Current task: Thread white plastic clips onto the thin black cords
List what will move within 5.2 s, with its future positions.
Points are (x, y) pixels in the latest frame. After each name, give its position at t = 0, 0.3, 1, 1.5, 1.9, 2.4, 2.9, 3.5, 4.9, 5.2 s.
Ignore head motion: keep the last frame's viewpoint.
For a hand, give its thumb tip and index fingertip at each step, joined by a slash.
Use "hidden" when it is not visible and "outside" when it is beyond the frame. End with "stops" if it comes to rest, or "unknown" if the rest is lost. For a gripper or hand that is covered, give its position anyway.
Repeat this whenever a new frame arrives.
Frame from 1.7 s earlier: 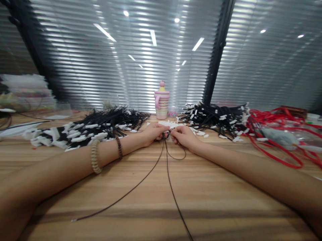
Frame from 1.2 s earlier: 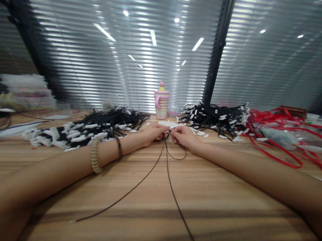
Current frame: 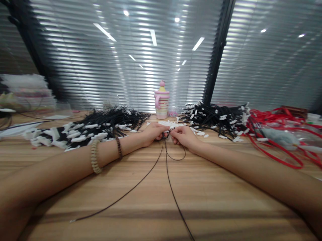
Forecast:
white plastic clip: hidden hidden hidden hidden hidden hidden hidden hidden (180, 124) (178, 135)
left hand: (172, 127)/(169, 134) (172, 127)/(170, 135) (173, 131)/(170, 138) (172, 128)/(170, 135) (171, 126)/(171, 131) (171, 127)/(170, 132) (172, 131)/(168, 140) (170, 127)/(170, 133) (178, 125)/(175, 132) (177, 135)/(173, 141)
right hand: (171, 133)/(172, 139) (171, 133)/(171, 138) (172, 134)/(172, 137) (171, 133)/(172, 138) (171, 130)/(171, 135) (171, 130)/(170, 135) (173, 133)/(171, 138) (172, 130)/(172, 135) (174, 130)/(173, 128) (181, 128)/(180, 125)

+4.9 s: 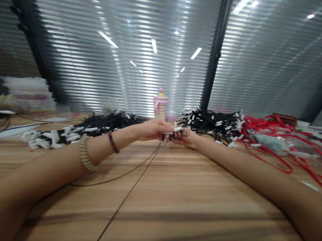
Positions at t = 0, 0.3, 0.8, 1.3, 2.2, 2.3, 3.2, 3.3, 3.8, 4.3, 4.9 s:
white plastic clip: (178, 129) (176, 139) hidden hidden hidden hidden hidden hidden hidden hidden hidden
left hand: (175, 130)/(173, 136) (175, 139)/(171, 145) (172, 136)/(172, 138) (172, 136)/(168, 138) (171, 133)/(169, 139) (170, 134)/(169, 139) (164, 132)/(166, 131) (164, 132)/(165, 131) (168, 132)/(169, 133) stops
right hand: (172, 134)/(171, 133) (179, 133)/(178, 130) (164, 140)/(167, 146) (163, 147)/(162, 149) (163, 144)/(164, 150) (160, 144)/(164, 150) (187, 103)/(181, 103) (189, 99)/(183, 98) (171, 137)/(171, 137) (173, 139)/(172, 145) (172, 139)/(172, 146)

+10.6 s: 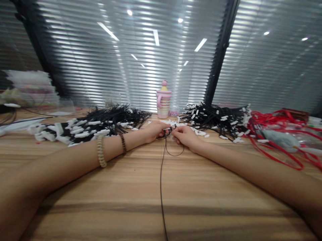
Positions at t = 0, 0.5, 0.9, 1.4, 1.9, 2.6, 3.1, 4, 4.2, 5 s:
left hand: (173, 125)/(170, 130) (173, 126)/(171, 130) (173, 125)/(170, 131) (174, 126)/(172, 130) (176, 126)/(173, 132) (176, 127)/(172, 133) (176, 129)/(174, 135) stops

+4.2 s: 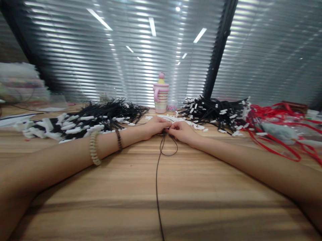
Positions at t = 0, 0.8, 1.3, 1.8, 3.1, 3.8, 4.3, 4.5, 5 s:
left hand: (174, 125)/(173, 130) (175, 125)/(173, 131) (174, 125)/(173, 130) (175, 125)/(173, 130) (173, 126)/(173, 131) (171, 127)/(168, 134) (170, 126)/(170, 132) (171, 126)/(170, 132) (170, 122)/(168, 125)

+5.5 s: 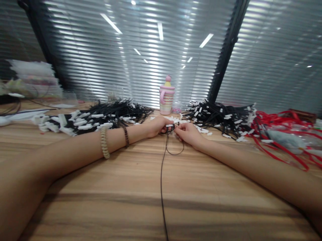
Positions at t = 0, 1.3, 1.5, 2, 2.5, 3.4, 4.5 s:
right hand: (175, 131)/(176, 136) (186, 116)/(187, 122) (201, 99)/(203, 102) (175, 129)/(177, 135) stops

